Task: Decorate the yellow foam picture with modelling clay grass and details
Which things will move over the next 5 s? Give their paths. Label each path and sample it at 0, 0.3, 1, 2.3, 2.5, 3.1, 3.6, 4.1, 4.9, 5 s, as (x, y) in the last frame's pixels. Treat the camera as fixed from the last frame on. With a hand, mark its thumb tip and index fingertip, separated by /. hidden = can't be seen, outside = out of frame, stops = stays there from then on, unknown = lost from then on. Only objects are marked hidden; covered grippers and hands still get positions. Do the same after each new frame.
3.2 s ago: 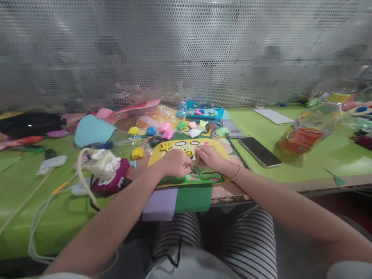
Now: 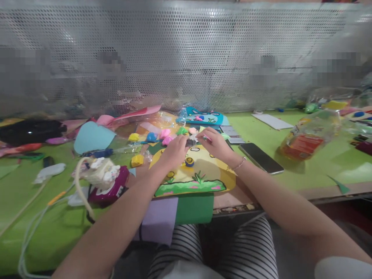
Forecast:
black clay in clear plastic wrap: (191, 142) (191, 144) (192, 144) (193, 146) (191, 145) (186, 145) (173, 138) hidden hidden hidden
small pink modelling tool: (205, 137) (203, 142) (203, 144) (202, 145) (204, 142) (212, 135) (219, 130) (210, 135) hidden hidden
small piece of black clay: hidden hidden hidden hidden hidden (204, 131) (202, 131) (198, 135) (190, 138) (189, 139)
left hand: (186, 146)/(189, 141) (186, 147)/(188, 143) (191, 148)/(191, 141) (193, 151)/(194, 143) (192, 149)/(193, 141) (190, 148)/(190, 141) (174, 144)/(172, 136) (191, 145)/(190, 142) (189, 140)/(190, 140) (187, 139)/(189, 138)
right hand: (199, 139)/(196, 141) (197, 145)/(194, 144) (196, 143)/(196, 146) (196, 146)/(197, 149) (198, 143)/(198, 147) (204, 133)/(203, 137) (203, 135)/(202, 135) (197, 135)/(210, 145) (206, 145)/(202, 145) (203, 145)/(202, 149)

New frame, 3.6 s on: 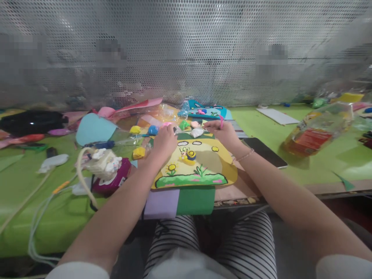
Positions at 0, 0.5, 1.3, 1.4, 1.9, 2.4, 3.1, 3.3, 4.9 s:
black clay in clear plastic wrap: (174, 131) hidden hidden hidden (170, 142) stops
small pink modelling tool: (221, 123) (212, 128) hidden hidden hidden hidden hidden hidden hidden
small piece of black clay: (205, 124) (200, 127) (191, 131) (190, 132) hidden hidden hidden hidden hidden
left hand: (175, 137)/(173, 129) (193, 138)/(192, 135) (190, 133)/(192, 133) (189, 132)/(191, 131) (204, 136)/(210, 136) (185, 126)/(208, 130) (197, 133)/(214, 134) (194, 132)/(209, 136) (177, 149)/(172, 134)
right hand: (205, 128)/(204, 128) (199, 127)/(212, 139) (208, 139)/(203, 139) (205, 139)/(204, 143) (197, 123)/(192, 108) (185, 145)/(176, 126) (187, 149)/(181, 122) (186, 149)/(181, 122) (178, 165)/(169, 137)

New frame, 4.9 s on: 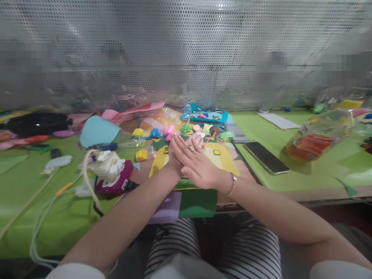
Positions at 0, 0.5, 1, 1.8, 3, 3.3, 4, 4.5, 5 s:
left hand: (179, 152)/(174, 137) (177, 137)/(190, 131) unknown
right hand: (181, 168)/(173, 140) (184, 159)/(176, 136) (186, 156)/(178, 134) (207, 123)/(206, 111) (200, 131)/(201, 115) (195, 136)/(196, 117) (191, 142)/(192, 119) (192, 142)/(195, 119) (193, 139)/(194, 118)

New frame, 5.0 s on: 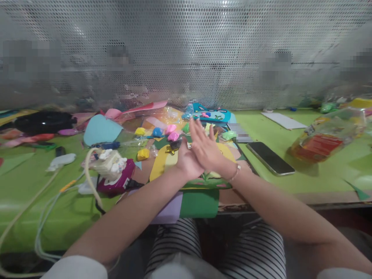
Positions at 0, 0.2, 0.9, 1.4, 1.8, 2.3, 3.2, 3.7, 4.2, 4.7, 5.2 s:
left hand: (189, 135)/(211, 133) (187, 134)/(216, 137) (188, 134)/(216, 136) (193, 135)/(218, 139) (192, 137)/(218, 140) (190, 136)/(220, 140) (190, 135)/(217, 137) (191, 137)/(219, 139) stops
right hand: (195, 139)/(196, 116) (208, 125)/(210, 111) (207, 126)/(209, 113) (211, 122)/(215, 108) (210, 122)/(215, 105) (209, 123)/(213, 108) (211, 122)/(212, 110) (207, 124)/(208, 109) (206, 124)/(209, 107) (206, 125)/(209, 108) (204, 126)/(205, 111)

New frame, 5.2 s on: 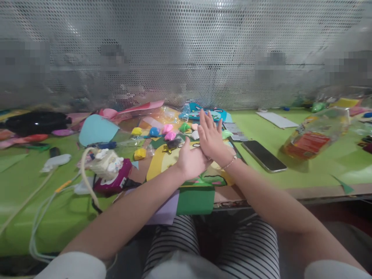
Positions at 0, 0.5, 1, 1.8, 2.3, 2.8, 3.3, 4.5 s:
left hand: (188, 137)/(215, 139) (190, 137)/(212, 135) (190, 136)/(212, 133) (186, 135)/(213, 135) (182, 136)/(210, 134) (180, 134)/(207, 131) (185, 136)/(212, 139) (189, 136)/(215, 136)
right hand: (200, 126)/(201, 111) (195, 130)/(194, 113) (195, 129)/(199, 109) (199, 126)/(201, 113) (205, 123)/(205, 111) (197, 130)/(198, 113) (208, 121)/(210, 106) (202, 129)/(202, 109)

